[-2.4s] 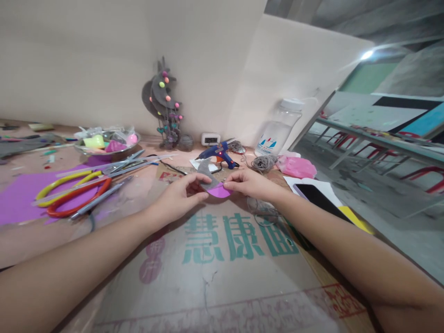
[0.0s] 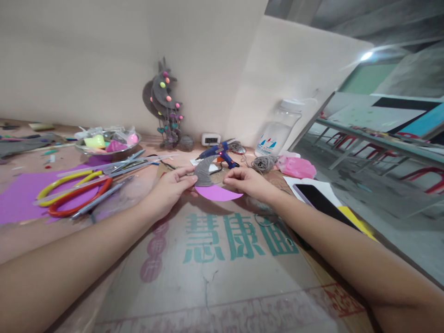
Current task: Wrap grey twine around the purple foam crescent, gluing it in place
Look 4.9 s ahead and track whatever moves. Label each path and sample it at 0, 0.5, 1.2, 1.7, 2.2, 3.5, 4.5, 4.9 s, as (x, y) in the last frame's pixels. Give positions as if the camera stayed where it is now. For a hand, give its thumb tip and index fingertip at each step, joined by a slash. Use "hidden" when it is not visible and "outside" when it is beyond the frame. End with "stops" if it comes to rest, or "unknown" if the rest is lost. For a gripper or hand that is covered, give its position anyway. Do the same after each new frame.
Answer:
purple foam crescent partly wrapped in grey twine: (207, 185) (209, 188) (214, 185) (215, 186) (216, 187) (209, 187) (205, 188) (205, 185)
small pink thread snips: hidden hidden hidden hidden hidden hidden (243, 185) (234, 180)
left hand: (202, 177)/(205, 169) (210, 182)/(208, 173) (203, 187)/(210, 179) (205, 187)/(212, 180) (205, 189)/(213, 184) (209, 183)/(206, 193) (208, 180)/(204, 186) (207, 180)/(203, 186)
right hand: (222, 184)/(223, 187) (214, 189)/(212, 186) (217, 185)/(219, 193) (220, 180)/(222, 191) (220, 182)/(226, 193) (215, 189)/(216, 193) (236, 163)/(232, 164) (239, 184)/(238, 186)

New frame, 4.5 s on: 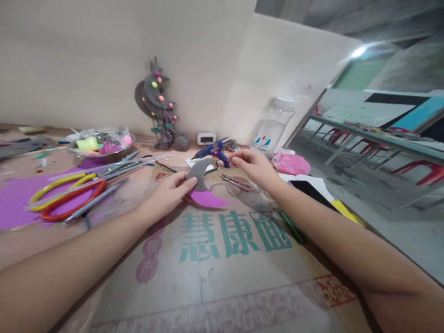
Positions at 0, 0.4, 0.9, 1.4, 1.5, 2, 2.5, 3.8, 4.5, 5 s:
small pink thread snips: (238, 183) (229, 178) (233, 147) (239, 151) (249, 145) (246, 157) (220, 184) (214, 194) (215, 190) (214, 190)
loose strand of grey twine: (234, 190) (234, 190) (233, 181) (243, 179) (244, 177) (274, 198) stops
left hand: (202, 179)/(199, 185) (202, 179)/(197, 185) (200, 177)/(197, 184) (198, 177)/(196, 184) (198, 178)/(196, 184) (198, 179)/(196, 185) (200, 180)/(199, 185) (201, 183)/(199, 191) (206, 195)/(205, 182) (202, 190)/(201, 195)
right hand: (231, 161)/(227, 162) (234, 182)/(234, 184) (239, 152)/(232, 155) (244, 158)/(238, 157) (250, 151)/(245, 150) (247, 155)/(237, 161) (224, 187)/(213, 174) (219, 196)/(210, 190) (221, 192)/(214, 179) (218, 194)/(211, 183)

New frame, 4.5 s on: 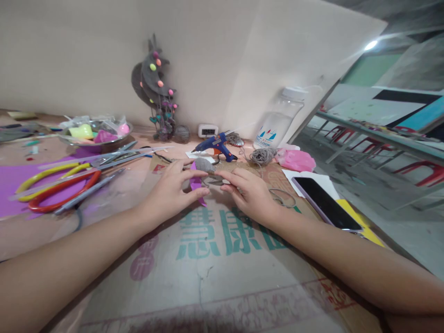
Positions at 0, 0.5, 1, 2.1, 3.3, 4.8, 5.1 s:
purple foam crescent partly wrapped in grey twine: (199, 178) (200, 185) (196, 180) (200, 166) (209, 175) (211, 184) (204, 181)
small pink thread snips: (217, 184) (216, 184) (239, 160) hidden hidden (243, 171) (241, 170)
left hand: (207, 189)/(206, 176) (203, 184)/(202, 189) (197, 180)/(195, 167) (194, 173)/(193, 147) (198, 170)/(198, 176) (209, 188)/(204, 194) (203, 178)/(198, 187)
right hand: (223, 186)/(216, 173) (220, 189)/(213, 177) (241, 162)/(231, 158) (231, 169)/(222, 169) (234, 168)/(222, 162) (214, 189)/(218, 198) (239, 163)/(233, 163)

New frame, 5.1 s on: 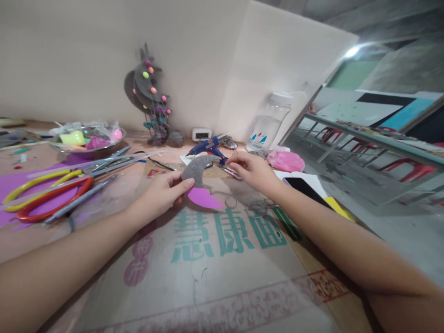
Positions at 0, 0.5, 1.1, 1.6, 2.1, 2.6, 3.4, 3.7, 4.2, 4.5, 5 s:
small pink thread snips: (232, 172) (230, 165) (217, 182) (213, 186) (212, 186) (212, 187) (213, 185) (211, 187) (214, 185) (218, 180) (212, 185)
right hand: (231, 166)/(225, 166) (240, 169)/(232, 166) (221, 185)/(210, 172) (219, 188)/(210, 178) (218, 188)/(211, 181) (216, 189)/(210, 181) (217, 189)/(210, 179) (215, 189)/(208, 180) (219, 188)/(210, 179) (222, 184)/(213, 173) (218, 188)/(211, 179)

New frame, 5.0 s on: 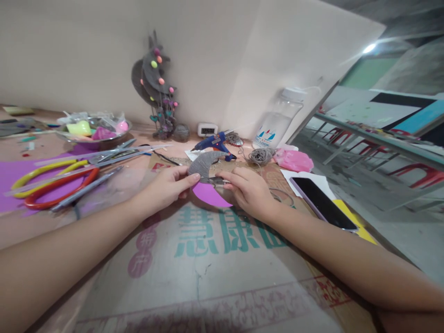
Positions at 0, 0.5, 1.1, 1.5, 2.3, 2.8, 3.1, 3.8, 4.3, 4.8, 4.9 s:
small pink thread snips: (219, 181) (217, 182) (221, 212) (242, 191) (249, 181) (228, 208) (217, 213) (234, 172) (237, 173) stops
loose strand of grey twine: (280, 195) (280, 195) (280, 195) (280, 195) (280, 195) (280, 195) (280, 195) (280, 195) (218, 205) (221, 206) (220, 209)
left hand: (204, 177)/(197, 186) (204, 177)/(196, 187) (207, 187)/(202, 196) (205, 181)/(202, 188) (203, 178)/(196, 187) (204, 178)/(202, 180) (209, 185)/(206, 172) (199, 169)/(195, 179) (203, 169)/(193, 190) (203, 173)/(193, 185) (200, 171)/(192, 182)
right hand: (225, 185)/(217, 175) (225, 185)/(217, 178) (214, 193)/(210, 186) (232, 179)/(229, 182) (232, 174)/(227, 178) (217, 194)/(222, 198) (219, 197)/(221, 201) (231, 174)/(231, 165) (210, 191)/(211, 198) (212, 189)/(218, 200) (218, 180)/(221, 192)

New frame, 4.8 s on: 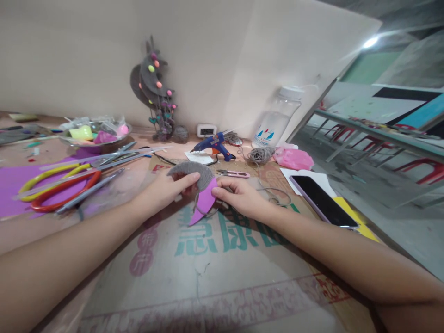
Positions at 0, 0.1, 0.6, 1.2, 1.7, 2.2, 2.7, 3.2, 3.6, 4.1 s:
purple foam crescent partly wrapped in grey twine: (206, 180) (204, 177) (198, 168) (200, 169) (205, 173) (204, 172) (193, 165) (195, 166) stops
loose strand of grey twine: (219, 205) (218, 208) (208, 197) (209, 191) (201, 199) (205, 205) (220, 194) (231, 203) stops
left hand: (202, 174)/(192, 185) (198, 172)/(191, 182) (192, 162)/(190, 175) (192, 164)/(189, 177) (195, 169)/(192, 180) (195, 167)/(192, 180) (185, 157)/(185, 170) (189, 160)/(186, 173) stops
right hand: (211, 189)/(216, 200) (216, 180)/(220, 192) (210, 209)/(213, 225) (205, 186)/(211, 185) (200, 197)/(203, 203) (206, 205)/(200, 198) (240, 161)/(233, 161) (244, 162)/(241, 163) (218, 151)/(221, 142) (216, 150)/(219, 151)

